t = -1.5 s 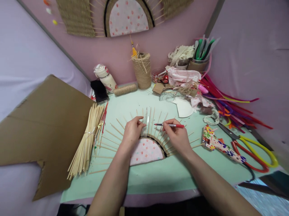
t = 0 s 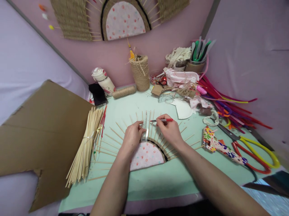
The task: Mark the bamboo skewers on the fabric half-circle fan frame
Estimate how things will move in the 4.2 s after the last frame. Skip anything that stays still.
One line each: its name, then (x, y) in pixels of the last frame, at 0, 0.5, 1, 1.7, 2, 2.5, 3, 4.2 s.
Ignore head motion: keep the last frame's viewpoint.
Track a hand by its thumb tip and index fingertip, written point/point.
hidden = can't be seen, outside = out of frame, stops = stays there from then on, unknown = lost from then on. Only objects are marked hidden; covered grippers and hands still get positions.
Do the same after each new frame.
red marker pen: (162, 121) (161, 121) (161, 121) (161, 121) (161, 121) (161, 121) (161, 121) (177, 123)
small clear plastic ruler: (146, 125) (146, 126) (146, 126) (146, 126) (146, 126) (146, 126) (146, 126) (143, 113)
left hand: (144, 129)/(144, 123) (144, 129)/(144, 123) (144, 129)/(144, 123) (144, 129)/(144, 123) (144, 129)/(144, 123) (144, 129)/(144, 123) (144, 129)/(144, 123) (141, 121)/(140, 113)
right hand: (157, 120)/(158, 122) (157, 120)/(157, 122) (157, 120)/(157, 122) (157, 120)/(157, 122) (157, 120)/(157, 122) (157, 121)/(157, 122) (157, 120)/(158, 123) (170, 121)/(169, 123)

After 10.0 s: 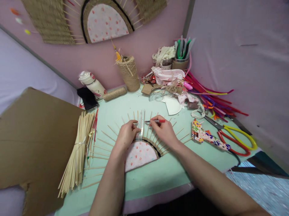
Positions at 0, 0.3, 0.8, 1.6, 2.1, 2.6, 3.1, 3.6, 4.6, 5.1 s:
red marker pen: (155, 121) (155, 121) (155, 121) (168, 134) (166, 132) (162, 128) stops
small clear plastic ruler: (141, 125) (141, 125) (141, 124) (147, 123) stops
right hand: (152, 121)/(151, 122) (152, 121)/(151, 122) (152, 121)/(151, 122) (163, 132)/(163, 134) (160, 130)/(160, 132) (157, 126)/(158, 127) stops

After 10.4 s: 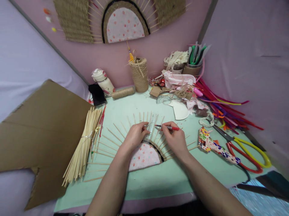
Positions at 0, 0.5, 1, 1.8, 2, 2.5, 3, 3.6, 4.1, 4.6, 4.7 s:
red marker pen: (167, 127) (167, 127) (174, 129) (177, 141) (177, 141) (174, 134) (173, 133) stops
small clear plastic ruler: (152, 127) (152, 127) (146, 119) (157, 127) stops
left hand: (149, 131)/(150, 123) (149, 131)/(150, 123) (145, 124)/(144, 117) (152, 131)/(154, 124) (152, 131)/(153, 123) (153, 131)/(154, 125) (152, 132)/(154, 126) stops
right hand: (163, 125)/(163, 128) (163, 125)/(163, 128) (170, 126)/(169, 127) (172, 139)/(171, 139) (172, 139)/(171, 140) (171, 133)/(170, 133) stops

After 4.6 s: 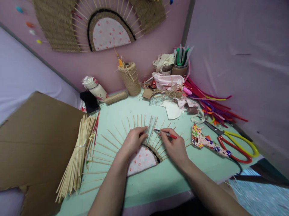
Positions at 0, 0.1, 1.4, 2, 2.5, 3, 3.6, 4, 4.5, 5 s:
red marker pen: (165, 133) (165, 133) (166, 133) (165, 134) (165, 134) (167, 133) (167, 134) (170, 134) (182, 146) (179, 146)
small clear plastic ruler: (151, 129) (151, 129) (151, 129) (151, 130) (151, 129) (152, 129) (151, 129) (148, 124) (156, 131) (157, 131)
left hand: (147, 134)/(149, 129) (147, 134)/(149, 129) (147, 134)/(149, 129) (147, 135)/(149, 128) (147, 134)/(149, 129) (147, 135)/(149, 128) (147, 134)/(148, 127) (144, 129)/(144, 121) (149, 134)/(151, 127) (150, 134)/(153, 128)
right hand: (162, 132)/(161, 132) (162, 132)/(161, 133) (162, 132)/(161, 132) (162, 133)/(161, 133) (163, 133)/(162, 133) (163, 133)/(163, 132) (164, 132)/(162, 132) (167, 133)/(165, 132) (178, 144)/(176, 141) (174, 144)/(172, 142)

